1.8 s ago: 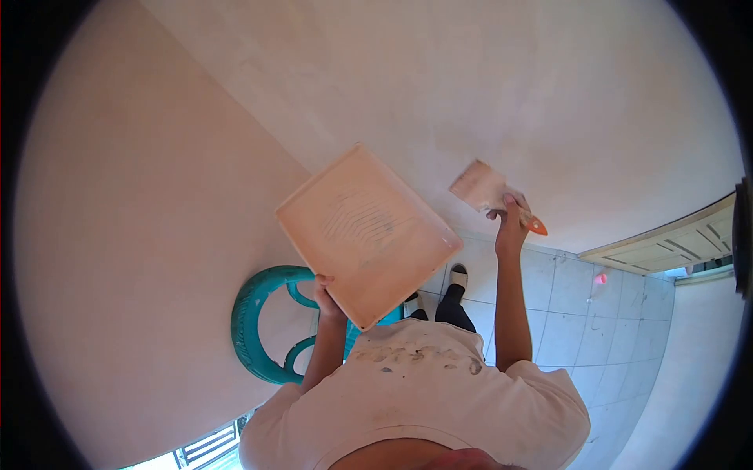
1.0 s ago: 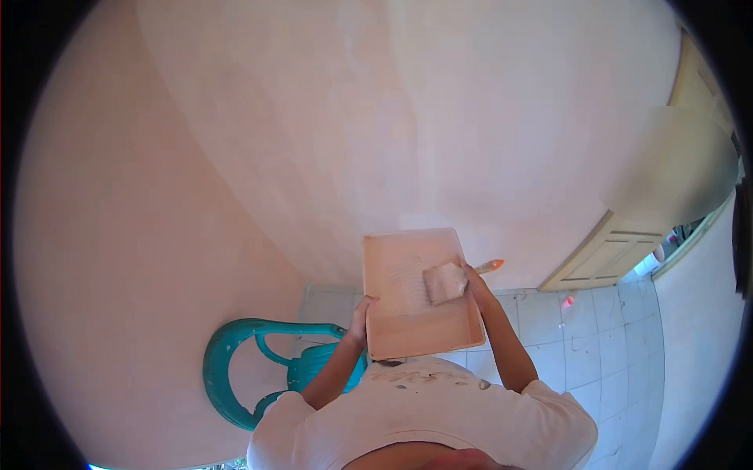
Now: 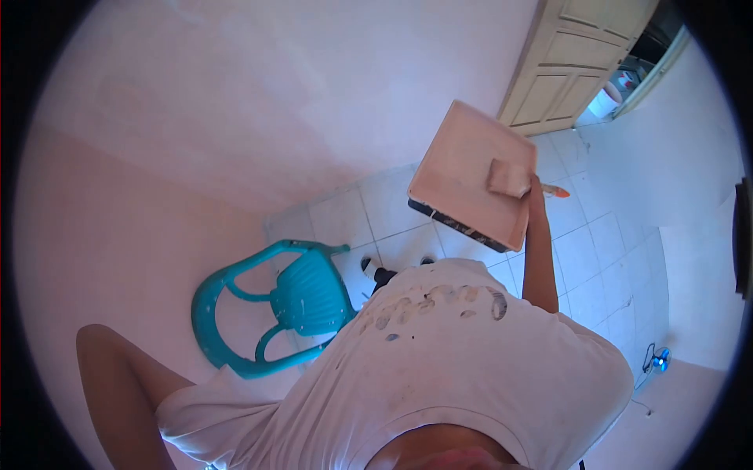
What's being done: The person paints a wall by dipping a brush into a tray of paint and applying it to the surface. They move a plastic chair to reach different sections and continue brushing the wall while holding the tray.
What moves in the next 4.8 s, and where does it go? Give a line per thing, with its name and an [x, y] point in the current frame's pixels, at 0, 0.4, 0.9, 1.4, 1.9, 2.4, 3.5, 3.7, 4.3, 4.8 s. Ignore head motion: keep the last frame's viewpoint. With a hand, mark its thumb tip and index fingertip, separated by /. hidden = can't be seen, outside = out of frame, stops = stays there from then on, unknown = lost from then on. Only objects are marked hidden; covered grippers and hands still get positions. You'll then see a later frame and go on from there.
peach paint tray: [473, 176] [462, 167] hidden hidden hidden hidden [427, 182] [395, 193] [351, 227] [361, 235]
paintbrush with orange-tipped handle: [524, 182] [517, 173] hidden hidden hidden hidden [455, 171] [416, 175] [357, 197] [361, 204]
left hand: [158, 319]/[121, 259] [246, 256]/[236, 206] [263, 230]/[257, 188] [267, 235]/[260, 201] [275, 232]/[264, 198] unknown

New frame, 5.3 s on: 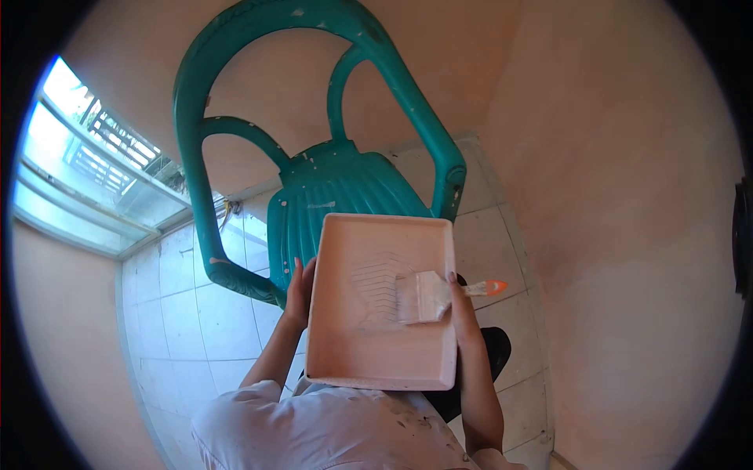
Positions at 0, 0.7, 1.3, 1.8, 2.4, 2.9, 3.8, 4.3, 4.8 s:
peach paint tray: [382, 301] [342, 258] [341, 236] [335, 220] [329, 212] [338, 221] stops
paintbrush with orange-tipped handle: [444, 294] [376, 235] [322, 219] [295, 229] [353, 206] [392, 248] [701, 307] [660, 302] [702, 290]
left hand: [301, 258]/[329, 256] [293, 257]/[302, 247] [290, 233]/[306, 227] [285, 219]/[305, 214] [282, 209]/[301, 203] [267, 220]/[260, 205] [465, 268]/[469, 261] stops
right hand: [453, 274]/[436, 275] [379, 227]/[382, 224] [322, 213]/[329, 217] [291, 224]/[300, 222] [371, 207]/[367, 201] [393, 258]/[389, 251] [696, 306]/[694, 302] [667, 293]/[667, 289] [697, 287]/[700, 285]

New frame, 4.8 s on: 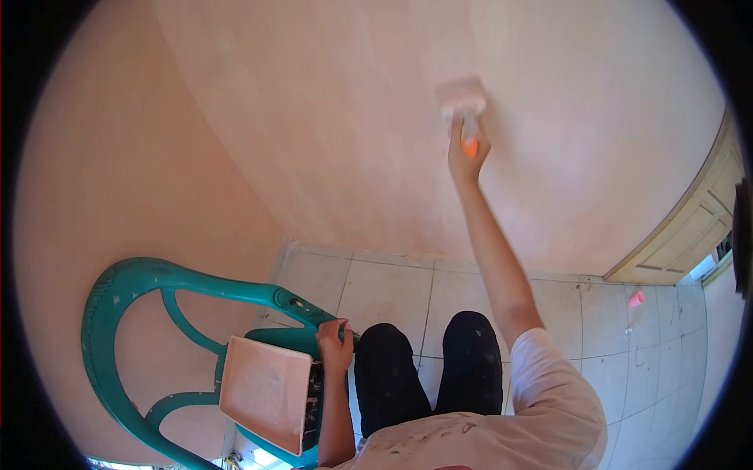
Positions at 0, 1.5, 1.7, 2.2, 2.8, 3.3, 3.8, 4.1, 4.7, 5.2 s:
paintbrush with orange-tipped handle: [465, 113] [467, 180] [466, 217] [457, 182] [462, 158] [465, 205] [463, 243] [457, 193] [472, 291] [391, 261]
right hand: [458, 119]/[460, 114] [459, 184]/[464, 179] [460, 207]/[463, 204] [451, 189]/[455, 185] [453, 167]/[456, 162] [459, 204]/[463, 203] [455, 241]/[458, 237] [451, 203]/[456, 197] [467, 290]/[469, 289] [401, 258]/[396, 246]

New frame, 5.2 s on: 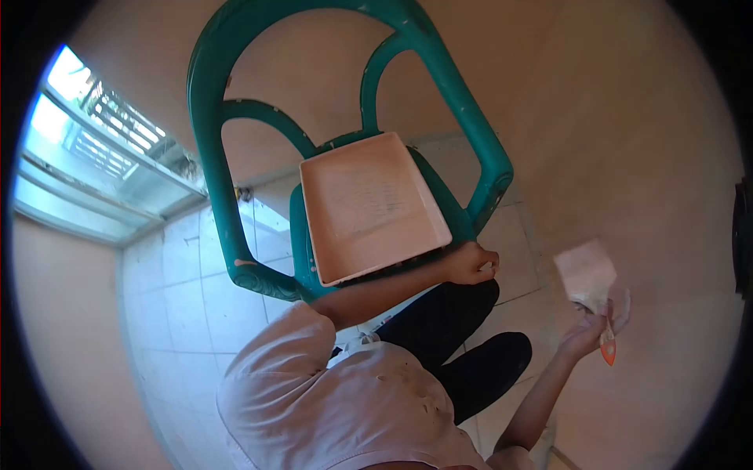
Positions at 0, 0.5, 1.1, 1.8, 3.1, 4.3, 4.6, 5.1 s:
paintbrush with orange-tipped handle: [594, 295] [414, 169] [425, 139] [456, 142] [454, 272] [579, 322] [608, 316] [596, 309]
right hand: [603, 306]/[607, 293] [408, 171]/[417, 167] [424, 128]/[426, 132] [481, 140]/[470, 131] [452, 279]/[451, 269] [581, 318]/[581, 319] [606, 311]/[610, 312] [594, 307]/[598, 306]

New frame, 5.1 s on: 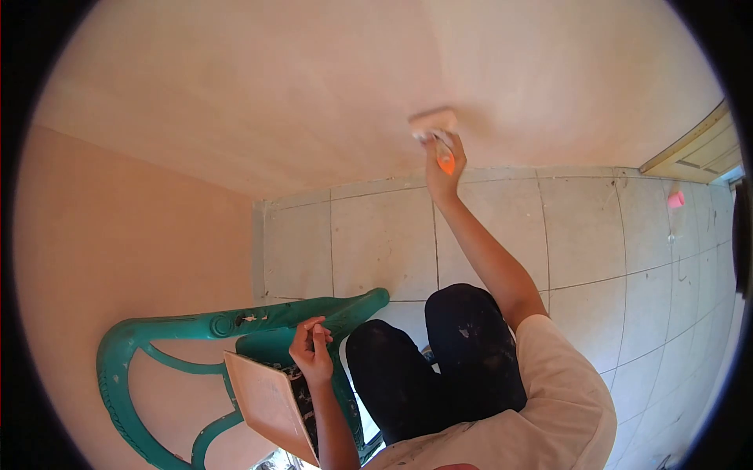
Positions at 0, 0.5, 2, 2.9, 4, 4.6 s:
paintbrush with orange-tipped handle: [438, 136] [453, 174] [434, 149] [445, 170] [445, 188] [449, 165]
right hand: [434, 141]/[433, 135] [442, 175]/[445, 169] [428, 154]/[429, 149] [439, 181]/[441, 174] [440, 190]/[441, 185] [442, 169]/[443, 163]

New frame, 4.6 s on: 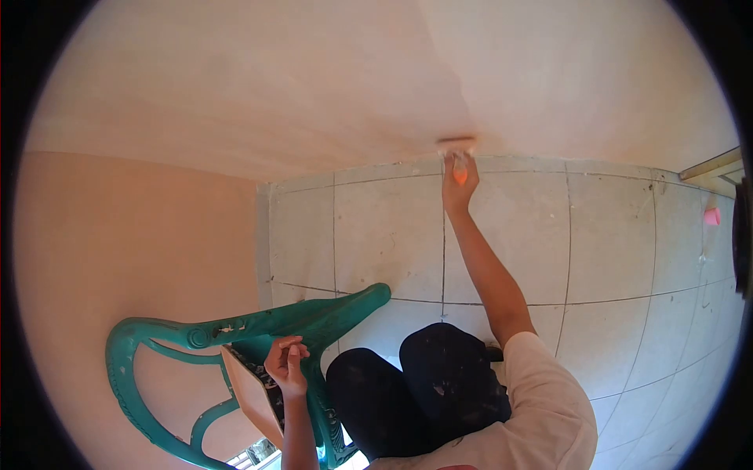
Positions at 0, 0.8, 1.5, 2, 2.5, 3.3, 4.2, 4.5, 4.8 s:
paintbrush with orange-tipped handle: [458, 157] [456, 161] [460, 159] [446, 182] [430, 162] [406, 171] [445, 228] [578, 277] [565, 277]
right hand: [448, 161]/[450, 155] [451, 165]/[453, 160] [453, 167]/[454, 163] [437, 178]/[439, 174] [423, 166]/[425, 162] [400, 175]/[402, 170] [442, 230]/[442, 226] [578, 271]/[574, 269] [578, 277]/[572, 266]

